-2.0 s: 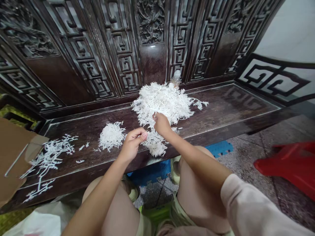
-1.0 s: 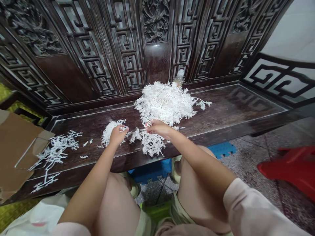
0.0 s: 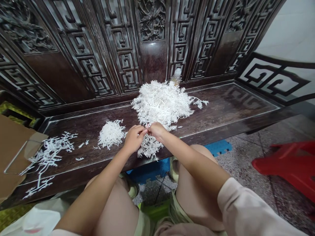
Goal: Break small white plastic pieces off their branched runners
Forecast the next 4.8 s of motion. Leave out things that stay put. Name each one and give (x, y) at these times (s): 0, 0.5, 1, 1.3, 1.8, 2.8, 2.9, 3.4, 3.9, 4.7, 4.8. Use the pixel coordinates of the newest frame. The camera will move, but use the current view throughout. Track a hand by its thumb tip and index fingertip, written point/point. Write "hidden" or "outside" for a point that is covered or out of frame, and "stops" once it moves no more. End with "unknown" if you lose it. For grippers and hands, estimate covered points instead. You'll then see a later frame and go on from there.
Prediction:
white branched plastic runner: (150, 144) (154, 133) (151, 140) (152, 141) (151, 141) (158, 131) (157, 135) (152, 139) stops
left hand: (147, 130)/(146, 136) (157, 136)/(154, 143) (146, 128)/(147, 127) (148, 130)/(149, 133) (149, 131)/(146, 135) (162, 141)/(161, 147) (153, 132)/(153, 136) (150, 129)/(149, 134) (150, 129)/(151, 133) (145, 127)/(145, 133) (144, 127)/(145, 133)
right hand: (145, 128)/(147, 127) (155, 118)/(156, 117) (146, 126)/(147, 126) (146, 125)/(147, 125) (145, 125)/(147, 125) (159, 115)/(160, 116) (156, 118)/(159, 118) (146, 124)/(150, 124) stops

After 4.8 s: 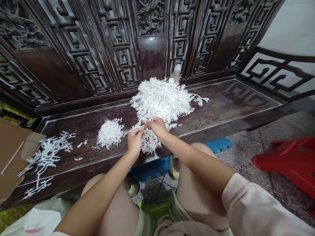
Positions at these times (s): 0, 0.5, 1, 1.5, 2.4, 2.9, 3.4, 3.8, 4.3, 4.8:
white branched plastic runner: (150, 140) (150, 139) (154, 132) (152, 133) (152, 133) (149, 137) (148, 136) (138, 132) (115, 128) (108, 127)
left hand: (143, 127)/(144, 133) (147, 128)/(146, 133) (139, 126)/(141, 129) (113, 132)/(110, 137) (126, 140)/(126, 140) (140, 131)/(138, 122) (148, 130)/(147, 131) (132, 118)/(135, 121) (108, 114)/(114, 114) (94, 116)/(103, 117)
right hand: (145, 121)/(147, 122) (145, 122)/(147, 121) (161, 110)/(162, 110) (155, 113)/(157, 115) (155, 113)/(157, 115) (149, 115)/(148, 121) (154, 104)/(145, 111) (144, 118)/(141, 120) (141, 129)/(144, 132) (149, 115)/(149, 118)

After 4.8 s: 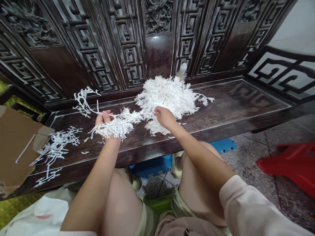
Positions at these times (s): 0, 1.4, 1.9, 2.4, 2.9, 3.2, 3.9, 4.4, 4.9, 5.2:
white branched plastic runner: (116, 122) (139, 139) (143, 134) (144, 128) (142, 133) (141, 130) (146, 129) (148, 131) (147, 131) (146, 130)
left hand: (103, 111)/(111, 112) (144, 119)/(148, 121) (144, 123)/(145, 126) (140, 123)/(136, 129) (142, 123)/(143, 123) (139, 118)/(140, 118) (144, 125)/(146, 122) (145, 124)/(146, 122) (141, 120)/(143, 122) (138, 119)/(139, 123)
right hand: (155, 112)/(155, 115) (139, 132)/(139, 131) (146, 125)/(146, 128) (146, 120)/(148, 121) (142, 129)/(144, 129) (141, 127)/(143, 127) (145, 126)/(146, 128) (144, 121)/(143, 123) stops

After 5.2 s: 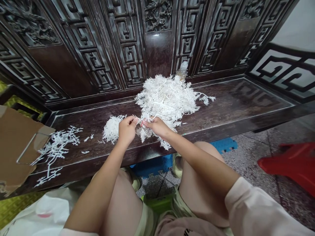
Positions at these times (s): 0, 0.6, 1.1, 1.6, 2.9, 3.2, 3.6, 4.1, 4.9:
white branched plastic runner: (145, 130) (153, 129) (147, 135) (150, 135) (153, 128) (152, 130) (151, 133) (150, 126) (151, 134)
left hand: (137, 118)/(138, 123) (102, 124)/(105, 124) (122, 123)/(120, 121) (145, 129)/(144, 132) (118, 130)/(116, 131) (136, 123)/(136, 130) (146, 130)/(144, 135) (151, 134)/(146, 139) (126, 124)/(124, 126)
right hand: (142, 120)/(141, 126) (154, 115)/(154, 121) (143, 123)/(143, 129) (145, 126)/(147, 131) (151, 119)/(154, 121) (147, 123)/(150, 125) (147, 125)/(150, 128) (149, 121)/(150, 122) (146, 127)/(148, 128)

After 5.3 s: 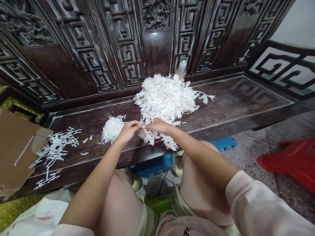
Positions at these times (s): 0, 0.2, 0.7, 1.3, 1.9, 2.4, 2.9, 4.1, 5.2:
white branched plastic runner: (149, 134) (149, 134) (145, 130) (150, 135) (145, 130) (143, 129) (144, 129) (148, 135) (153, 130)
left hand: (144, 123)/(144, 126) (144, 124)/(143, 124) (132, 115)/(131, 118) (125, 125)/(122, 123) (139, 118)/(139, 119) (137, 116)/(135, 118) (106, 118)/(104, 118) (115, 131)/(110, 129) (147, 122)/(146, 120)
right hand: (146, 128)/(148, 131) (145, 128)/(149, 130) (144, 124)/(147, 129) (143, 129)/(144, 132) (143, 123)/(142, 128) (141, 121)/(141, 127) (149, 117)/(148, 123) (143, 128)/(147, 132) (150, 122)/(150, 124)

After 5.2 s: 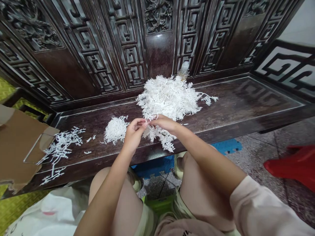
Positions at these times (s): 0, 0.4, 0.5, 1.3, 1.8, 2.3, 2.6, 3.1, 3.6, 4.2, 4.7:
white branched plastic runner: (153, 131) (152, 133) (152, 133) (149, 134) (151, 136) (152, 140) (150, 137) (149, 137) (151, 142) (153, 142) (149, 140)
left hand: (147, 123)/(146, 121) (148, 125)/(147, 122) (144, 123)/(146, 122) (137, 121)/(142, 122) (141, 122)/(143, 120) (146, 128)/(145, 128) (140, 123)/(139, 128) (128, 120)/(129, 125) (142, 127)/(146, 127) (148, 132)/(146, 135) (124, 120)/(123, 123)
right hand: (150, 123)/(150, 125) (149, 125)/(150, 127) (150, 125)/(150, 127) (148, 127)/(149, 128) (147, 129)/(148, 131) (146, 134)/(147, 135) (143, 130)/(145, 133) (142, 132)/(145, 135) (146, 133)/(149, 137) (148, 136)/(151, 139) (146, 140)/(147, 143)

